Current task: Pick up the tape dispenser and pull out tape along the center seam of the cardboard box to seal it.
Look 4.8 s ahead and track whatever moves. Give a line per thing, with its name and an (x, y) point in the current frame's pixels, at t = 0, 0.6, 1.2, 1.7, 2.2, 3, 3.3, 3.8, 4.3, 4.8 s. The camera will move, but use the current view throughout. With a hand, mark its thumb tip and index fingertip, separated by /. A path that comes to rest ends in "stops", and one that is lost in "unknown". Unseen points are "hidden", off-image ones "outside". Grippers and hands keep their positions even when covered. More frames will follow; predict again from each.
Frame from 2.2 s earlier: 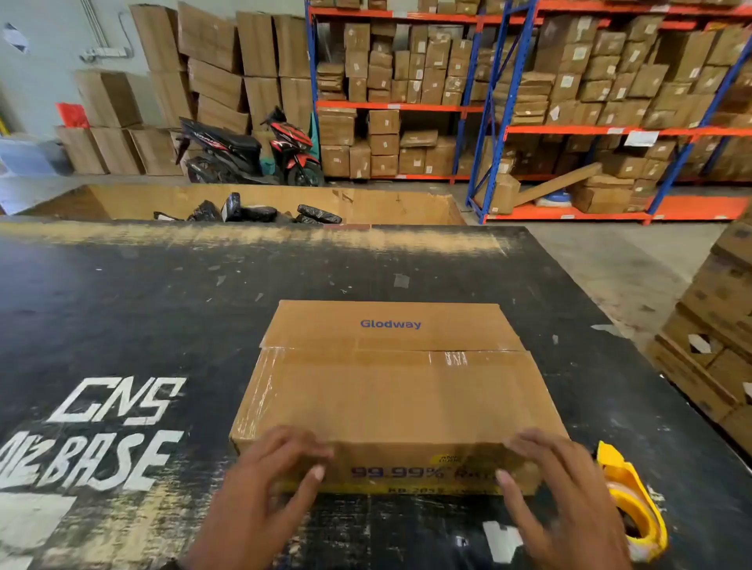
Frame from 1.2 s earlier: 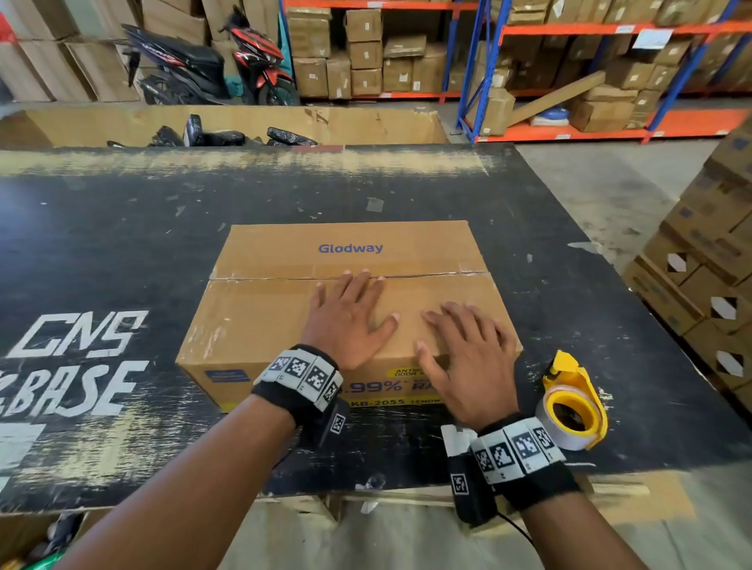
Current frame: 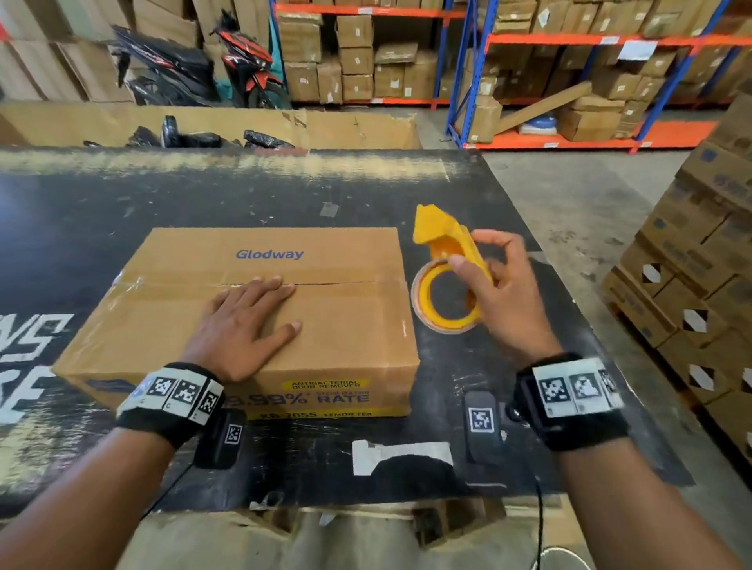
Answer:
yellow tape dispenser: (449, 270) (349, 243) (129, 238) (119, 240) (110, 240) (140, 247) (267, 242) (348, 244) (390, 249) (481, 271)
left hand: (296, 321)/(292, 286) (198, 309)/(190, 272) (99, 291)/(115, 266) (110, 252)/(122, 234) (84, 279)/(90, 267) (145, 311)/(149, 262) (147, 311)/(153, 261) (252, 308)/(250, 250) (320, 316)/(310, 269) (322, 314)/(309, 268)
right hand: (455, 257)/(472, 239) (360, 261)/(368, 234) (153, 254)/(162, 230) (149, 261)/(159, 231) (153, 260)/(148, 228) (175, 266)/(160, 233) (301, 266)/(272, 231) (361, 266)/(329, 234) (394, 267)/(360, 239) (479, 290)/(448, 268)

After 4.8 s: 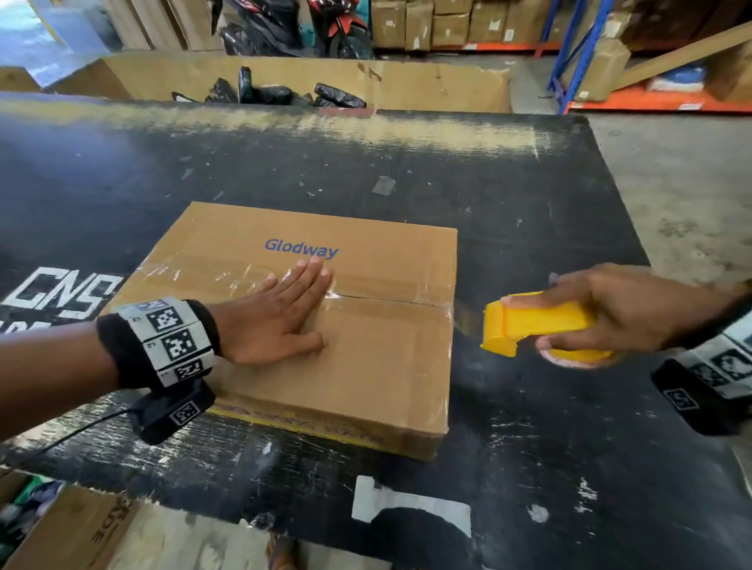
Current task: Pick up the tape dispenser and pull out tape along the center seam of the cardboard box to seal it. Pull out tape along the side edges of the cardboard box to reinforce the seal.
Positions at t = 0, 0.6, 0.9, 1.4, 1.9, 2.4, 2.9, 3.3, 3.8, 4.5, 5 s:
yellow tape dispenser: (548, 327) (572, 337) (586, 358) (472, 347) (390, 328) (416, 293) (410, 305) (372, 486) (379, 546) outside outside
left hand: (328, 341)/(329, 274) (456, 359)/(479, 341) (519, 280)/(533, 292) (475, 232)/(499, 207) (438, 192)/(463, 179) (433, 224)/(454, 219) (429, 252)/(459, 232) (427, 263)/(457, 236) (427, 263)/(457, 232) (421, 458)/(478, 438) (390, 528)/(441, 515)
right hand: (540, 344)/(502, 302) (557, 345)/(547, 289) (585, 363)/(614, 299) (440, 366)/(532, 296) (346, 336)/(438, 275) (380, 295)/(449, 253) (380, 306)/(445, 265) (327, 479)/(421, 412) (362, 533)/(433, 488) outside outside

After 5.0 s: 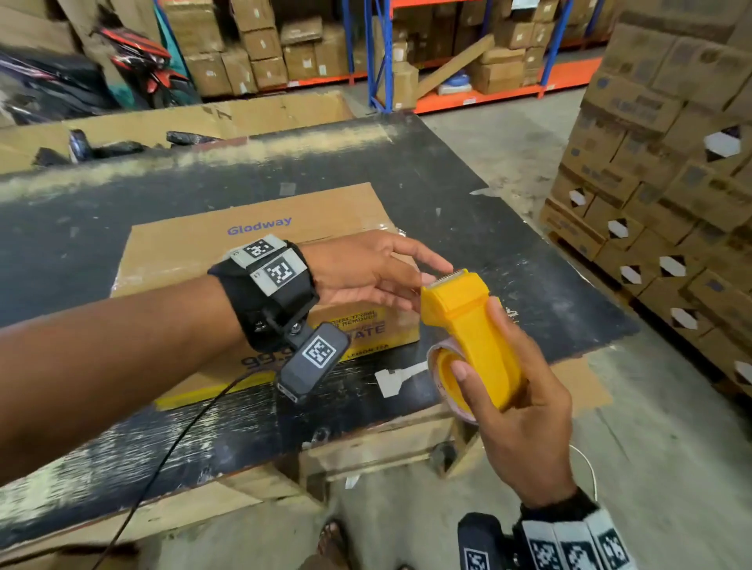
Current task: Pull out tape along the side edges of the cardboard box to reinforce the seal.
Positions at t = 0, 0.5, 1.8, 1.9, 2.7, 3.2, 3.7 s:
yellow tape dispenser: (470, 343) (283, 343) (42, 291) (40, 292) (32, 365) (73, 344) (115, 295)
left hand: (428, 281)/(447, 274) (235, 203)/(254, 181) (150, 239)/(172, 232) (134, 217)/(150, 211) (154, 265)/(179, 241) (154, 263)/(178, 238) (151, 268)/(177, 242)
right hand: (461, 367)/(496, 310) (255, 386)/(288, 298) (3, 313)/(64, 257) (6, 309)/(63, 253) outside/(73, 315) (18, 320)/(96, 312) (83, 294)/(116, 292)

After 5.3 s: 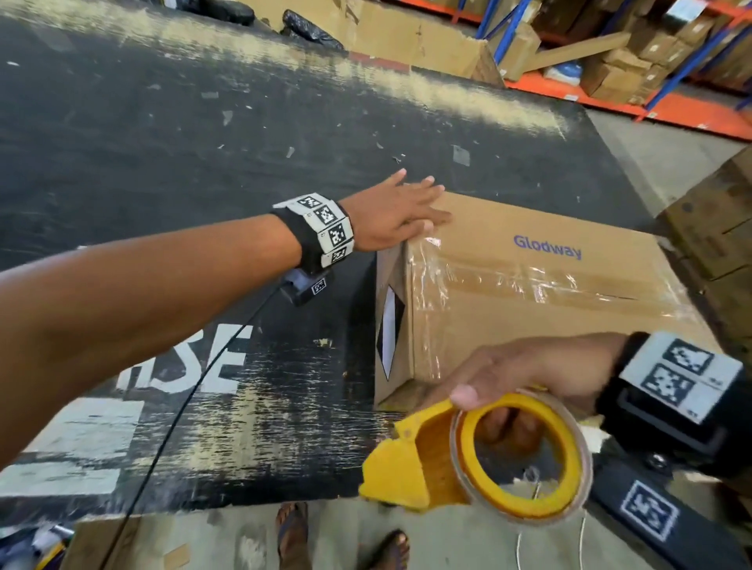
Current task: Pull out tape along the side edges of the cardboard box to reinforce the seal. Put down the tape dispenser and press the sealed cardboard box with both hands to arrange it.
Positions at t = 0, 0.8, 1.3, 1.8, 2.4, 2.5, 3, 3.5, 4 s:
brown Glodway cardboard box: (546, 311) (568, 334) (684, 367) (671, 339) (658, 331) (658, 331) (655, 330) (637, 334) (626, 347)
yellow tape dispenser: (484, 456) (665, 362) outside (748, 363) (684, 364) (685, 362) (701, 354) stops
left hand: (427, 224)/(447, 213) (447, 324)/(462, 235) (648, 474)/(671, 389) (692, 409)/(685, 338) (721, 398)/(715, 332) (722, 398)/(716, 331) (721, 396)/(712, 329) (676, 362)/(632, 307) (514, 370)/(485, 316)
right hand: (448, 386)/(446, 407) (693, 371)/(665, 306) outside (732, 362)/outside (701, 352)/(678, 364) (699, 354)/(680, 370) (729, 301)/(681, 292) (733, 314)/(681, 293) (705, 343)/(729, 301)

